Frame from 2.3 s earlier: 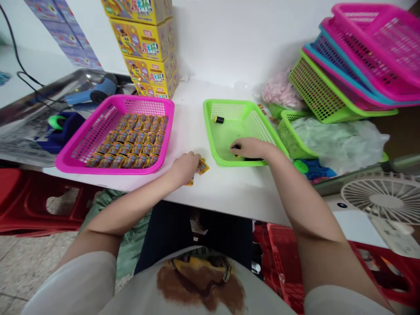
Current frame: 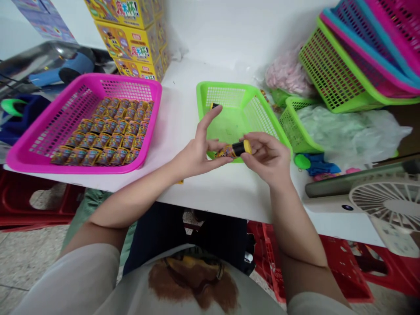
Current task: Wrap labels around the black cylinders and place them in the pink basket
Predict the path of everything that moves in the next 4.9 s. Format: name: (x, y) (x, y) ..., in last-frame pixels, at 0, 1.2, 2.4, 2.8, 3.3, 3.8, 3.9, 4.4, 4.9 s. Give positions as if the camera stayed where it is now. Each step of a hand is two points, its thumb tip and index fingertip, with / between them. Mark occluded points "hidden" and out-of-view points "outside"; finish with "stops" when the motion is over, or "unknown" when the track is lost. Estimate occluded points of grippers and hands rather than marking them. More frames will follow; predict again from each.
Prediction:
black cylinder with yellow cap: (241, 148) (220, 161) (216, 166) (218, 164) (222, 159) (138, 100) (141, 110) hidden hidden
yellow printed label sleeve: (225, 152) (216, 163) (214, 168) (215, 168) (218, 163) (138, 100) (141, 111) hidden hidden
left hand: (231, 156)/(225, 113) (234, 177)/(234, 137) (232, 187)/(238, 148) (235, 175)/(221, 147) (234, 172)/(228, 148) (156, 113)/(143, 104) (154, 110)/(141, 103) (153, 88)/(149, 82) (189, 162)/(188, 154)
right hand: (240, 153)/(242, 137) (211, 173)/(221, 153) (207, 176)/(209, 165) (211, 178)/(211, 169) (217, 174)/(219, 164) (242, 145)/(251, 146) (239, 148)/(246, 144) (241, 153)/(242, 148) (252, 137)/(252, 132)

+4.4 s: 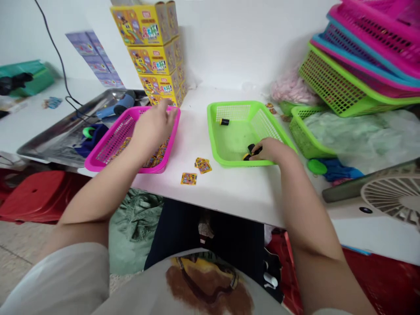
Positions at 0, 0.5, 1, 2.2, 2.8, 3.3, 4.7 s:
black cylinder with yellow cap: (252, 149) (260, 145) (261, 133) (247, 143) (241, 143) (228, 150) (225, 153)
yellow printed label sleeve: (203, 164) (203, 164) (201, 161) (236, 158) (228, 151) (221, 154) (222, 160)
left hand: (175, 112)/(173, 108) (203, 168)/(201, 161) (200, 162)/(197, 162) (231, 160)/(233, 135) (234, 160)/(225, 124) (234, 164)/(231, 136) (236, 172)/(240, 132)
right hand: (251, 160)/(251, 156) (258, 144)/(258, 140) (259, 132)/(264, 128) (261, 140)/(259, 151) (249, 144)/(256, 153) (226, 162)/(239, 162) (235, 162)/(232, 151)

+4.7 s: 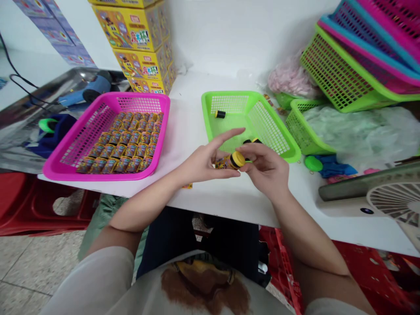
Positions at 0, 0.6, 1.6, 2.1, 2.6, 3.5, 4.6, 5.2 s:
black cylinder with yellow cap: (234, 160) (228, 170) (221, 172) (152, 103) (147, 120) hidden hidden hidden
yellow printed label sleeve: (224, 163) (225, 174) (219, 176) (152, 104) (147, 121) hidden hidden hidden
yellow printed label sleeve: hidden (198, 163) (198, 163) (198, 163) (198, 163) hidden (225, 149) (232, 153)
left hand: (243, 179)/(244, 130) (244, 189)/(243, 149) (237, 197)/(245, 148) (164, 114)/(157, 110) (163, 119)/(148, 119) unknown
right hand: (240, 166)/(236, 153) (222, 181)/(228, 164) (221, 184)/(217, 179) (241, 149)/(243, 146) (238, 157)/(239, 154) (242, 141)/(239, 135) (248, 140)/(255, 139) (255, 138)/(260, 148)

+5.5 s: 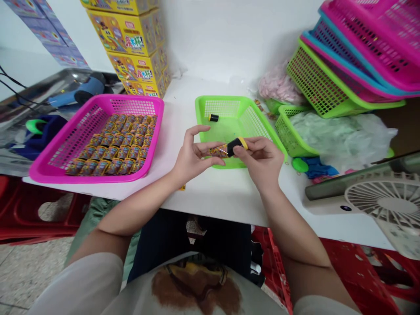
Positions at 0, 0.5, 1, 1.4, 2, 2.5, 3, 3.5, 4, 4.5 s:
black cylinder with yellow cap: (236, 146) (224, 155) (226, 158) (219, 150) (212, 161) (210, 162) (210, 165) (215, 166) stops
yellow printed label sleeve: (219, 151) (211, 157) (214, 161) (212, 154) (210, 165) (208, 165) (208, 167) (213, 168) stops
left hand: (223, 159)/(209, 135) (219, 166)/(214, 148) (221, 167)/(219, 158) (225, 160)/(203, 129) (228, 172)/(221, 137) (226, 165)/(209, 135) (227, 170)/(212, 134) (233, 174)/(220, 135) (227, 175)/(223, 139) (233, 171)/(220, 135)
right hand: (234, 150)/(245, 154) (222, 164)/(226, 153) (221, 162)/(229, 160) (217, 168)/(221, 147) (210, 172)/(209, 159) (207, 171)/(202, 160) (206, 172)/(204, 168) (220, 166)/(215, 153) (214, 166)/(212, 164) (222, 166)/(221, 165)

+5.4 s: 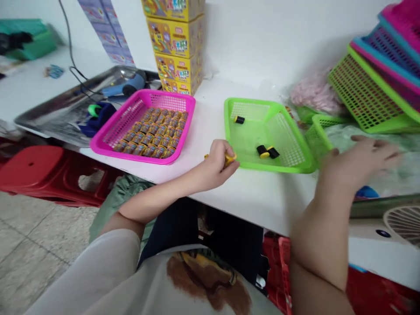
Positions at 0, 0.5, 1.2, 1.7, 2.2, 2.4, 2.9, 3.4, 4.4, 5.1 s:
black cylinder with yellow cap: (230, 159) (168, 104) hidden hidden hidden hidden hidden hidden hidden hidden
black cylinder with yellow cap: (262, 151) (262, 151) (269, 142) (312, 136) (301, 148) (302, 148) (353, 140) hidden hidden (289, 134)
yellow printed label sleeve: (227, 161) (168, 105) hidden hidden hidden hidden hidden hidden hidden hidden
yellow printed label sleeve: (209, 159) (209, 159) (209, 159) (209, 159) (213, 158) (212, 159) (257, 132) (263, 152) (260, 149) (259, 160)
left hand: (236, 163)/(229, 156) (172, 114)/(171, 110) (207, 140)/(208, 139) (208, 162)/(208, 154) (206, 160)/(208, 154) (207, 160)/(209, 150) (239, 133)/(238, 123) (243, 161)/(258, 167) (240, 155)/(252, 157) (255, 169)/(248, 130)

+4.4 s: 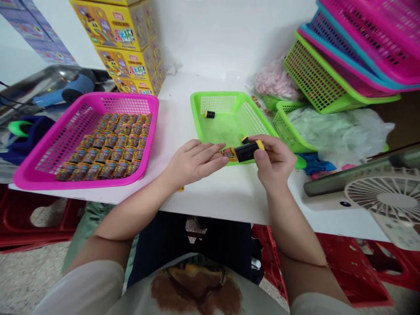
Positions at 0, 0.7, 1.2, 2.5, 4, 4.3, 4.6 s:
black cylinder with yellow cap: (249, 151) (238, 157) (227, 155) (209, 165) hidden hidden hidden
yellow printed label sleeve: (228, 155) (227, 169) (215, 160) (206, 168) hidden hidden hidden
left hand: (214, 158)/(226, 159) (229, 173)/(217, 130) (221, 165)/(218, 145) (224, 182)/(223, 134) (129, 125)/(114, 126) (142, 110)/(143, 112) (191, 176)/(188, 175)
right hand: (255, 149)/(247, 142) (235, 164)/(230, 151) (222, 159)/(225, 153) (205, 182)/(206, 172) (260, 132)/(263, 121) (244, 145)/(245, 137) (243, 153)/(238, 150)

